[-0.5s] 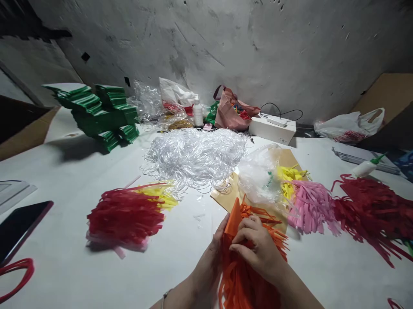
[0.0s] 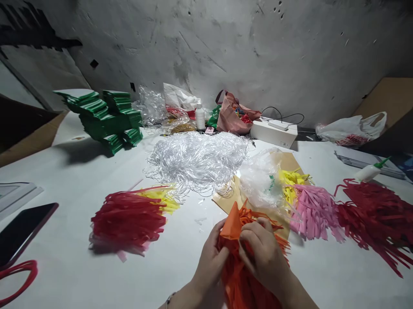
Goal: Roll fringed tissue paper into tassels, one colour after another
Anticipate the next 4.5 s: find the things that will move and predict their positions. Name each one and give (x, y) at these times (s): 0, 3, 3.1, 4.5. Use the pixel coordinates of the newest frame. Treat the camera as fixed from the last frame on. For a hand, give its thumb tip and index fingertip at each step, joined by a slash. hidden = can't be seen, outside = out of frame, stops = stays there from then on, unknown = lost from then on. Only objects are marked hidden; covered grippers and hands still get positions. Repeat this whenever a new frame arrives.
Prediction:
thick stack of orange fringed tissue paper: (250, 262) (358, 218) stops
orange fringed tissue tassel piece: hidden outside outside (236, 256)
left hand: (231, 243)/(230, 219) outside outside (226, 278)/(226, 244)
right hand: (244, 240)/(239, 243) outside outside (253, 281)/(241, 268)

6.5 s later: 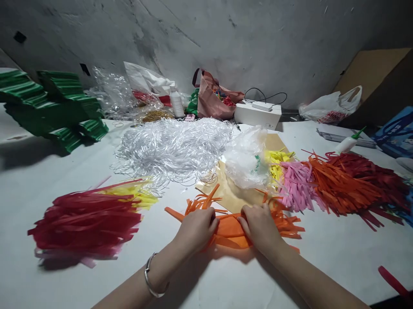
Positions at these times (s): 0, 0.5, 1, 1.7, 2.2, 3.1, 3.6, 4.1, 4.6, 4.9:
orange fringed tissue tassel piece: (229, 227) (223, 227) (230, 232) (236, 231) (237, 231) (228, 227) (227, 224) (226, 220) (222, 219) (226, 218)
left hand: (214, 216)/(212, 225) (204, 216)/(208, 220) (205, 239)/(216, 238) (204, 234)/(210, 239) (204, 234)/(212, 237) (214, 232)/(215, 237) (207, 227)/(211, 230) (210, 213)/(210, 223) (207, 213)/(209, 220) (216, 224)/(220, 225)
right hand: (242, 214)/(243, 216) (237, 236)/(239, 241) (236, 236)/(239, 227) (265, 223)/(253, 214) (288, 213)/(289, 213) (241, 234)/(237, 232) (241, 225)/(241, 232) (238, 212)/(242, 217) (232, 221)/(233, 227) (232, 219)/(234, 227)

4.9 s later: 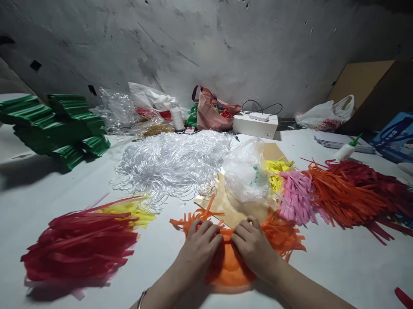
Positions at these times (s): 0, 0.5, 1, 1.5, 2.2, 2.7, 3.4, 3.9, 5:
orange fringed tissue tassel piece: (226, 235) (227, 238) (229, 238) (226, 238) (227, 236) (228, 237) (228, 236) (230, 235) (217, 258)
orange fringed tissue sheet: (229, 273) (229, 273) (229, 273) (229, 273) (229, 273) (229, 273) (229, 273) (229, 273) (267, 252)
left hand: (216, 242)/(221, 244) (214, 241)/(214, 251) (210, 236)/(212, 242) (217, 243)/(220, 249) (216, 237)/(220, 245) (215, 241)/(219, 246) (214, 239)/(224, 244) (227, 248)/(229, 255) (220, 255)/(232, 245)
right hand: (233, 236)/(235, 246) (241, 240)/(241, 248) (244, 232)/(245, 236) (231, 240)/(234, 247) (232, 235)/(232, 239) (241, 234)/(240, 241) (241, 231)/(238, 238) (232, 237)/(234, 244) (335, 213)/(326, 208)

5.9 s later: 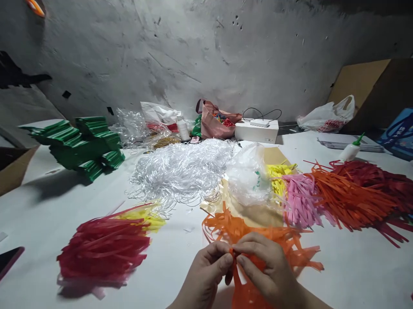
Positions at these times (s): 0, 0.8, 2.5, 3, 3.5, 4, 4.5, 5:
orange fringed tissue tassel piece: (232, 253) (238, 261) hidden (244, 242) (243, 244) (244, 248) stops
left hand: (234, 255)/(231, 260) (240, 261)/(235, 266) (260, 179)/(262, 182) (243, 245)/(239, 242) (240, 247)/(241, 243) (241, 251)/(242, 250) (237, 249)/(246, 249) (239, 247)/(245, 249)
right hand: (241, 259)/(230, 252) (244, 256)/(235, 259) unknown

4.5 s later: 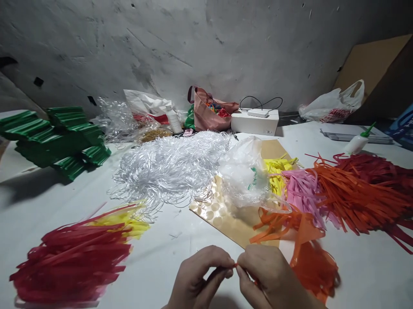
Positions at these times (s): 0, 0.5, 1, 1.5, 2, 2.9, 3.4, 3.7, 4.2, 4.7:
right hand: (242, 267)/(248, 288) (240, 271)/(246, 290) (240, 270)/(239, 280) (239, 273)/(238, 281) (240, 272)/(237, 278) (240, 269)/(238, 277) (240, 269)/(235, 276) (239, 274)/(233, 279) stops

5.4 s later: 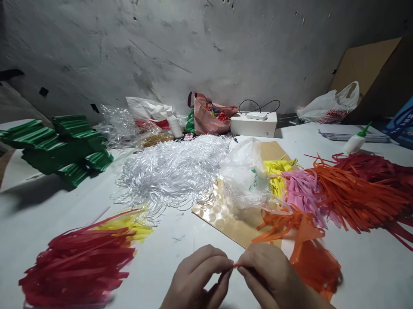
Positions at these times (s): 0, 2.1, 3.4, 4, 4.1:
orange fringed tissue tassel piece: (235, 265) (99, 237) stops
orange fringed tissue sheet: (307, 249) (307, 249) (268, 292) outside outside
left hand: (223, 270)/(232, 273) outside outside outside outside
right hand: (245, 269)/(238, 276) (246, 264)/(239, 246) outside outside outside

